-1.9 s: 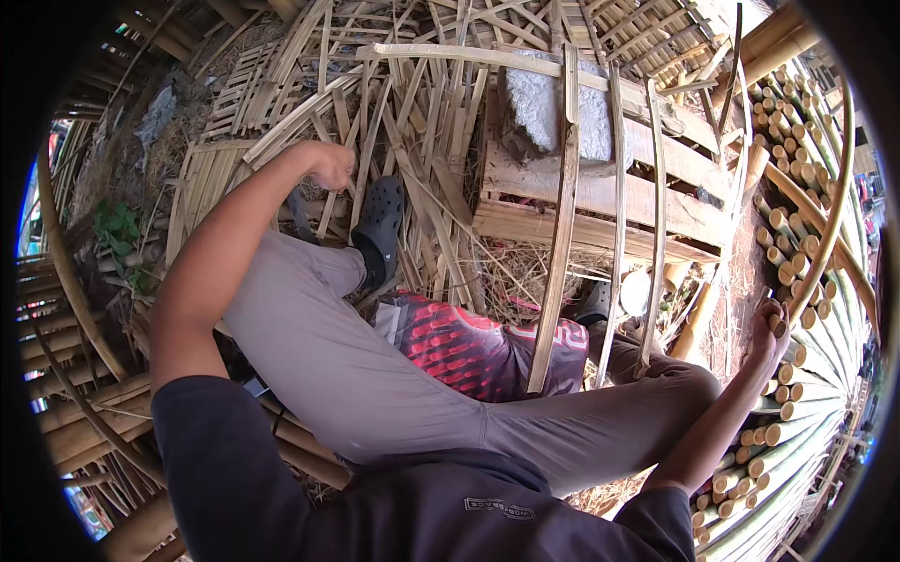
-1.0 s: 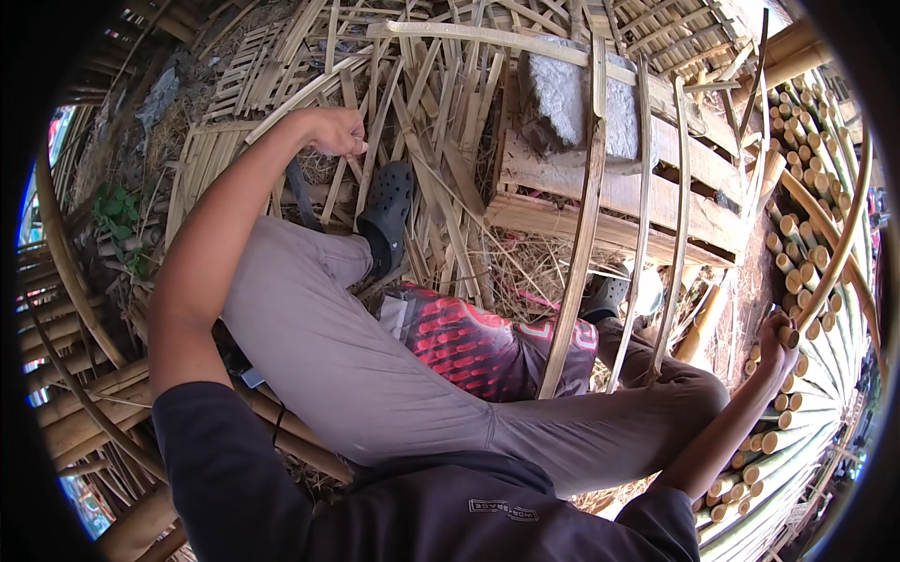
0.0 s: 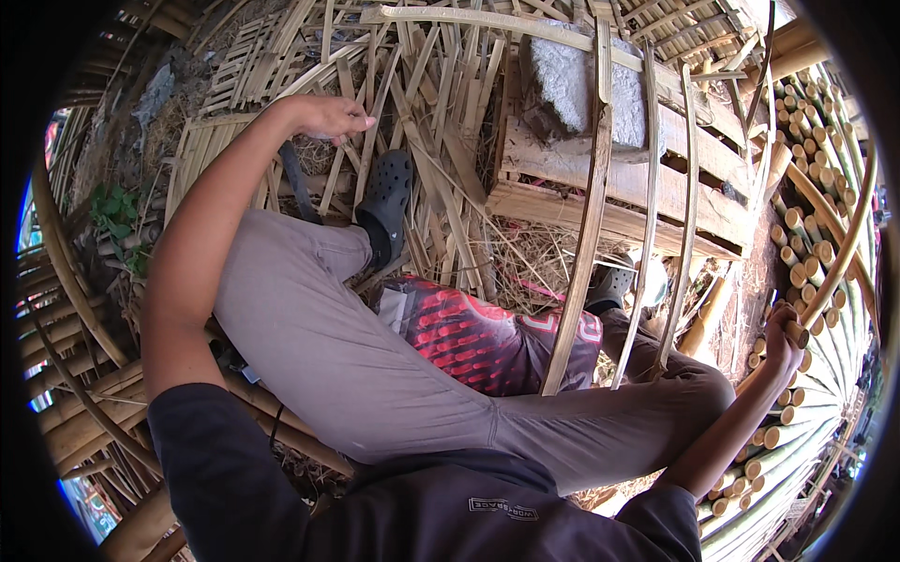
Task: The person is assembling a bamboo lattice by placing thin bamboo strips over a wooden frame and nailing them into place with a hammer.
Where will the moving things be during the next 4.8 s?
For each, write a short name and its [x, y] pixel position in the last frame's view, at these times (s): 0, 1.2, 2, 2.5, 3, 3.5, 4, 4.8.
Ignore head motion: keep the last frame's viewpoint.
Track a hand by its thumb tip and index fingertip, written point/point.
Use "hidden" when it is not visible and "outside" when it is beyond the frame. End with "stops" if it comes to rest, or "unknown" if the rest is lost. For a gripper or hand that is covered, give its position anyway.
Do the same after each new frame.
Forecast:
wooden-handled hammer: [795, 332] [802, 359] [797, 355] [797, 352] [798, 349] [801, 338] [798, 341] [797, 331]
narrow bamboo strip: [375, 115] [375, 115] [364, 109] [362, 113] [365, 118] [382, 82] stops
left hand: [378, 124]/[360, 115] [356, 204]/[352, 203] [356, 169]/[359, 172] [349, 170]/[355, 174] [358, 194]/[354, 196] [350, 177]/[348, 174] [387, 134]/[385, 128] [446, 215]/[438, 204]
right hand: [794, 312]/[795, 314] [801, 346]/[795, 344] [798, 338]/[795, 338] [796, 336]/[795, 337] [797, 335]/[794, 333] [799, 321]/[795, 321] [798, 320]/[796, 324] [802, 297]/[799, 306]

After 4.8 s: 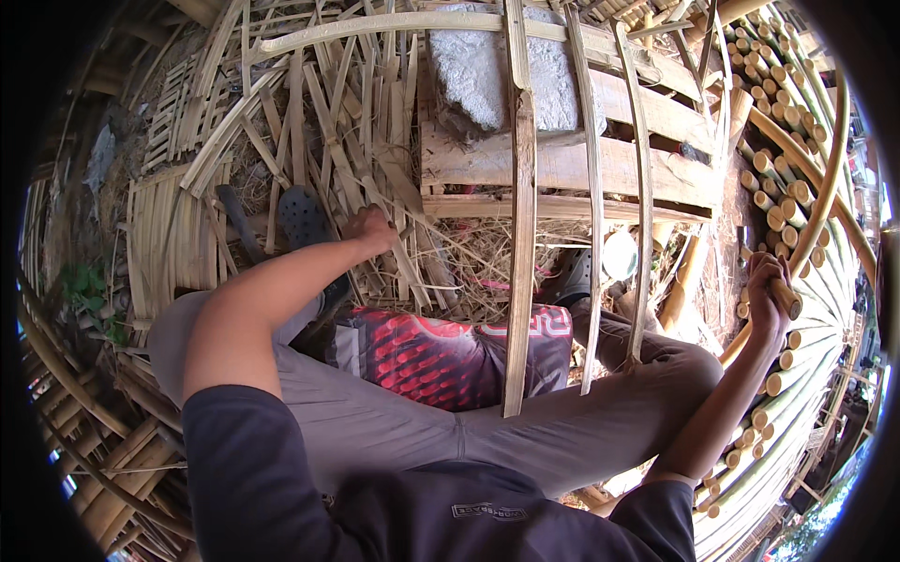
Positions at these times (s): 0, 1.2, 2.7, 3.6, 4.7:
wooden-handled hammer: [780, 292] [797, 338] [701, 255] [693, 283] [693, 283]
wide flat bamboo strip: [388, 232] [394, 304] [288, 76] [468, 82] [582, 210]
left hand: [387, 232]/[378, 222] [382, 236]/[385, 259] [291, 289]/[269, 236] [359, 304]/[340, 257] [436, 355]/[429, 305]
right hand: [781, 254]/[779, 264] [760, 241]/[760, 240] [643, 216]/[654, 210] [639, 223]/[641, 215] [639, 210]/[648, 192]

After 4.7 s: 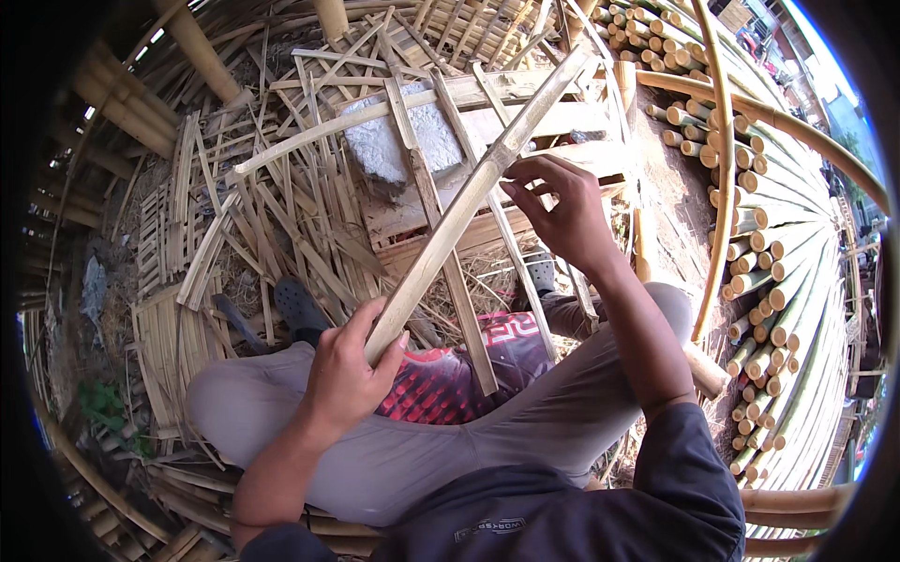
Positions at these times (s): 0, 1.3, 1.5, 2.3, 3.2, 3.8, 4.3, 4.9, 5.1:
wide flat bamboo strip: [467, 204] [466, 253] [470, 248] [495, 237] [468, 212] [479, 225] [476, 241] [482, 244] [468, 235]
left hand: [404, 338]/[388, 303] [396, 338]/[397, 305] [397, 337]/[398, 303] [410, 339]/[415, 296] [386, 332]/[388, 288] [386, 340]/[389, 294] [390, 350]/[395, 303] [393, 351]/[400, 300] [379, 353]/[388, 300]
right hand: [509, 187]/[512, 172] [482, 215]/[498, 187] [501, 197]/[513, 197] [536, 181]/[542, 188] [646, 159]/[652, 156] [576, 163]/[586, 142] [539, 178]/[544, 169] [557, 170]/[563, 170] [631, 141]/[640, 145]

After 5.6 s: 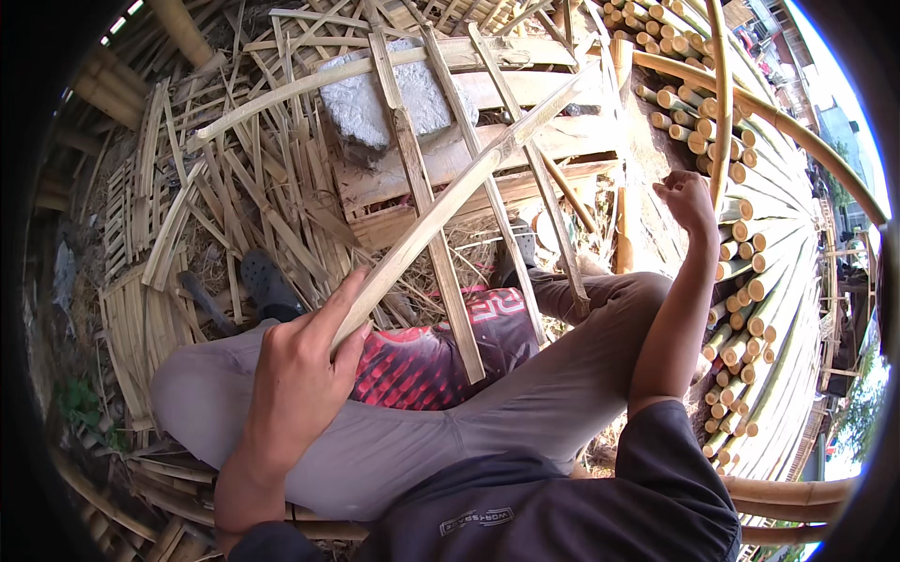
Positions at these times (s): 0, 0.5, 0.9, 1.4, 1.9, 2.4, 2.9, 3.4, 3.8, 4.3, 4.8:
wide flat bamboo strip: [453, 197] [456, 186] [456, 209] [443, 213] [373, 186] [170, 274] [177, 235] [224, 154] [237, 133] [273, 121] [359, 81]
left hand: [359, 334]/[358, 275] [365, 336]/[356, 282] [367, 342]/[364, 286] [366, 341]/[359, 287] [346, 330]/[339, 265] [159, 275]/[188, 241] [188, 275]/[207, 248] [269, 309]/[222, 260] [229, 302]/[275, 270] [242, 271]/[316, 308] [280, 283]/[347, 329]
right hand: [652, 191]/[665, 184] [567, 146]/[572, 130] [545, 152]/[550, 142] [564, 147]/[561, 146] [567, 136]/[575, 122] [567, 138]/[568, 130] [379, 180]/[377, 159] [237, 150]/[238, 149] [246, 150]/[251, 154] [291, 155]/[291, 157] outside

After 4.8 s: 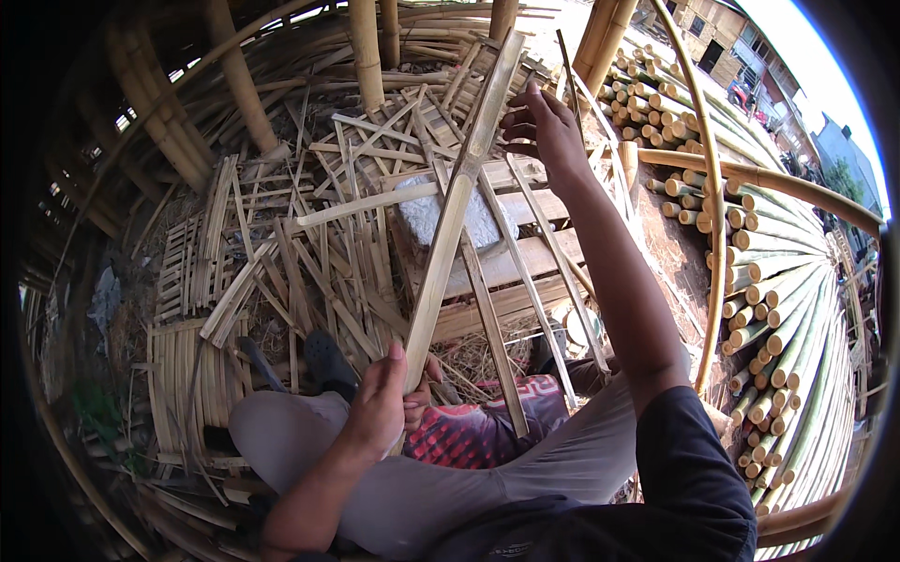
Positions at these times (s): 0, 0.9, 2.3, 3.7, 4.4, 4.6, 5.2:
wooden-handled hammer: [579, 277] [579, 277] [579, 277] [579, 277] [579, 277] [579, 277] [568, 251]
wide flat bamboo strip: [454, 211] [437, 222] [428, 307] [274, 287] [308, 318] [322, 329] [329, 323]
left hand: [395, 337]/[435, 377] [387, 341]/[432, 375] [439, 360]/[464, 370] [264, 246]/[266, 261] [329, 323]/[329, 333] [344, 334]/[344, 341] [308, 202]/[295, 194]
right hand: [533, 86]/[509, 103] [564, 98]/[565, 115] [533, 272]/[543, 267] [563, 272]/[584, 250] [567, 253]/[586, 242] [602, 252]/[615, 253] [571, 269]/[577, 272]

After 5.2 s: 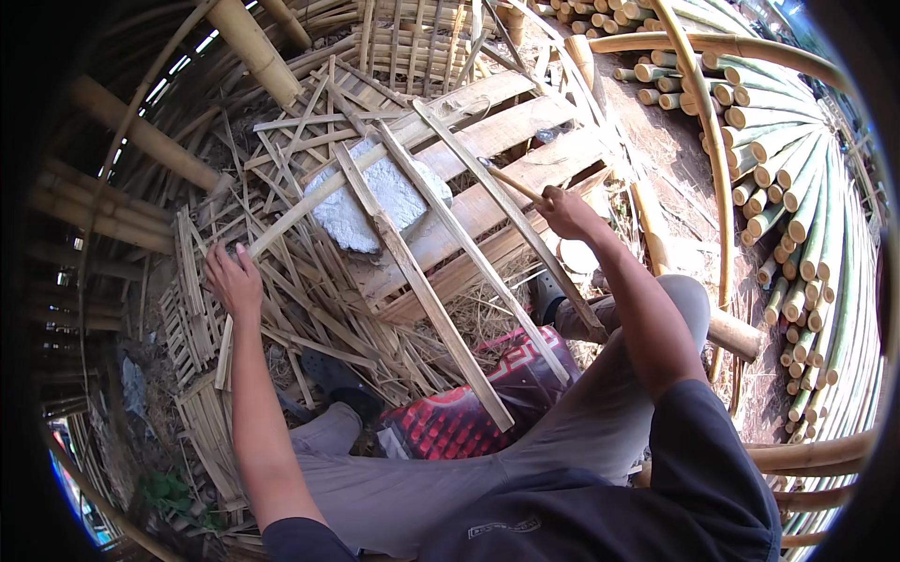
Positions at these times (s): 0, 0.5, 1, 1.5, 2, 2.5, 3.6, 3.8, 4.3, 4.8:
wooden-handled hammer: [523, 190] [495, 170] [478, 157] [479, 157] [479, 141] [565, 109] [504, 101] [483, 108] [401, 127] [405, 126]
partly built bamboo lattice: [450, 219] [446, 216] [443, 213] [445, 214] [449, 173] [478, 183] [482, 178] [482, 176] [480, 187] [479, 185]
left hand: [236, 247]/[223, 243] [267, 223]/[265, 239] [267, 225]/[264, 238] [266, 228]/[263, 238] [247, 195]/[244, 209] [288, 194]/[276, 215] [300, 194]/[287, 215] stops
right hand: [538, 205]/[548, 205] [509, 172]/[510, 191] [493, 155]/[495, 170] [493, 156]/[493, 175] [502, 149]/[508, 164] [596, 126]/[589, 139] [548, 138]/[543, 131] [533, 141]/[533, 132] [456, 145]/[457, 135] [459, 143]/[455, 132]

